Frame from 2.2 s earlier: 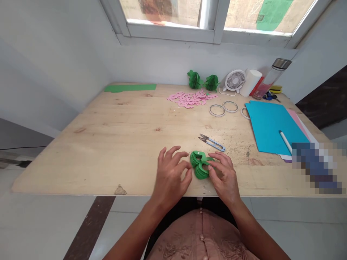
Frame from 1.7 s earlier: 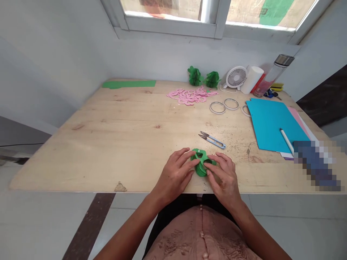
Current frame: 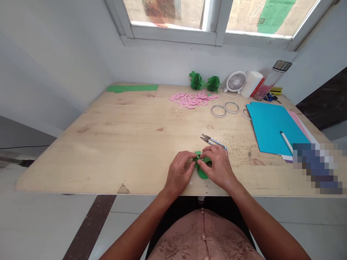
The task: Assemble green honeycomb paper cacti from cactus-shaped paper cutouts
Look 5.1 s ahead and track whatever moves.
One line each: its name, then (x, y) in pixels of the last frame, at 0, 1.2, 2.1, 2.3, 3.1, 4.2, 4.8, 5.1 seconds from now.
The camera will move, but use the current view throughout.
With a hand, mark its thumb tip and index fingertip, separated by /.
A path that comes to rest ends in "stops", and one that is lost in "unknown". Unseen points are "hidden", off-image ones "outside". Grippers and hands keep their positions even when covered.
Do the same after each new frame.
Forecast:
left hand: (193, 162)/(197, 158) (192, 166)/(199, 167) (191, 169)/(200, 167) (193, 169)/(201, 165) (196, 157)/(198, 158) (177, 177)/(183, 176) (184, 166)/(196, 159) (185, 167)/(195, 160)
right hand: (199, 160)/(200, 161) (206, 156)/(203, 160) (208, 158)/(205, 154) (208, 158)/(203, 155) (203, 157)/(200, 158) (205, 161)/(200, 157) (201, 170)/(197, 163) (197, 175)/(195, 161)

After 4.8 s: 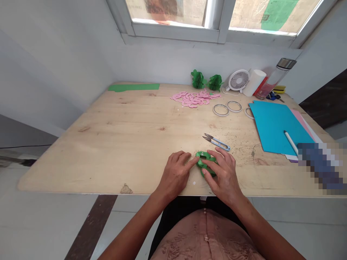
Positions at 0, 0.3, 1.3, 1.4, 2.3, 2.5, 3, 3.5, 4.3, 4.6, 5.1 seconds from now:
white marker pen: (292, 143) (292, 143) (292, 143) (292, 143) (292, 143) (292, 143) (292, 143) (292, 143) (288, 136) (284, 135) (242, 137)
left hand: (187, 166)/(199, 159) (189, 167)/(199, 160) (191, 171)/(198, 160) (190, 174)/(195, 158) (221, 218)/(235, 214) (235, 245)/(244, 251) (223, 229)/(237, 219) (198, 189)/(205, 181) (199, 169)/(205, 160) (197, 168)/(203, 161) (199, 156)/(204, 149)
right hand: (205, 170)/(201, 163) (201, 175)/(199, 161) (201, 180)/(199, 164) (201, 183)/(199, 163) (221, 174)/(221, 158) (223, 173)/(221, 158) (222, 174)/(220, 159) (266, 175)/(273, 160) (291, 139)/(286, 138) (286, 135)/(281, 136) (243, 125)/(235, 125)

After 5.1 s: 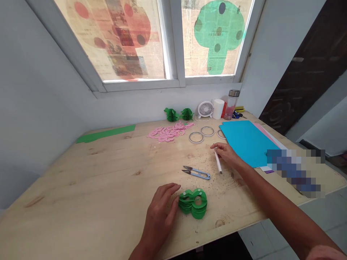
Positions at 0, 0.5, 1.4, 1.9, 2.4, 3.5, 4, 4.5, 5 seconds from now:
white marker pen: (218, 161) (206, 164) (210, 161) (211, 151) stops
blue paper sheet: (248, 142) (248, 142) (252, 140) (254, 136) (250, 135) (247, 134) (246, 135) (247, 143) (247, 142)
left hand: (177, 197)/(182, 187) (209, 166)/(208, 174) (218, 150)/(216, 149) (236, 145)/(233, 146) (235, 140)/(234, 142) (235, 144)/(228, 139) (235, 144)/(233, 134) (238, 149)/(237, 139) (241, 157)/(239, 146)
right hand: (216, 148)/(211, 149) (207, 152)/(201, 148) (237, 148)/(232, 145) (249, 139)/(242, 137) (242, 140)/(235, 139) (268, 132)/(263, 130) unknown

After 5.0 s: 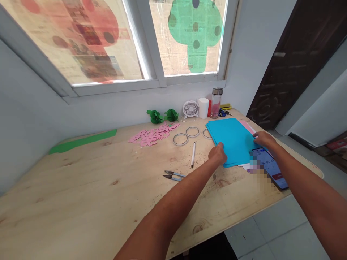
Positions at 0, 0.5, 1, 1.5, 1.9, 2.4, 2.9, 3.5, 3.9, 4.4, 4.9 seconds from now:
stack of green paper cactus cutouts: (176, 214) (176, 214) (170, 211) (170, 212) (164, 214) (162, 214) (161, 213) (164, 212) (166, 214) (165, 215) (169, 210)
left hand: (223, 157)/(223, 146) (231, 234)/(235, 234) outside outside (154, 238)/(158, 220) (155, 232)/(159, 228) (156, 229)/(162, 228) (157, 223)/(162, 226) outside outside (152, 252)/(162, 239)
right hand: (256, 141)/(252, 137) (227, 143)/(224, 138) (177, 225)/(172, 197) (173, 225)/(173, 197) (171, 228)/(170, 203) (169, 224)/(168, 207) (168, 229)/(164, 212) (172, 224)/(168, 209) (174, 222)/(171, 206) (169, 246)/(155, 233) (166, 256)/(155, 246)

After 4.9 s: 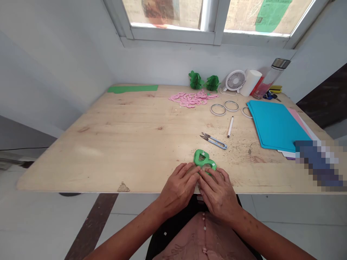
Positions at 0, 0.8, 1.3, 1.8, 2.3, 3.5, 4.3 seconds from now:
left hand: (193, 182)/(202, 177) (192, 177)/(201, 175) (192, 178)/(201, 177) (193, 176)/(203, 172) (200, 170)/(207, 167) (211, 167)/(213, 170) (171, 202)/(171, 208)
right hand: (203, 189)/(195, 179) (209, 171)/(207, 160) (213, 169)/(208, 162) (218, 169)/(215, 161) (217, 169)/(215, 161) (215, 171)/(211, 171) (211, 173)/(207, 170)

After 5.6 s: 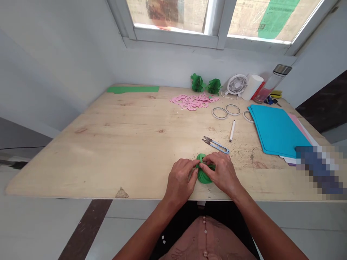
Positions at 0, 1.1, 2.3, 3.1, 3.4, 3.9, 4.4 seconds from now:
left hand: (195, 169)/(201, 164) (190, 177)/(197, 168) (197, 166)/(200, 165) stops
right hand: (201, 164)/(202, 164) (200, 168)/(201, 173) (204, 165)/(200, 168) stops

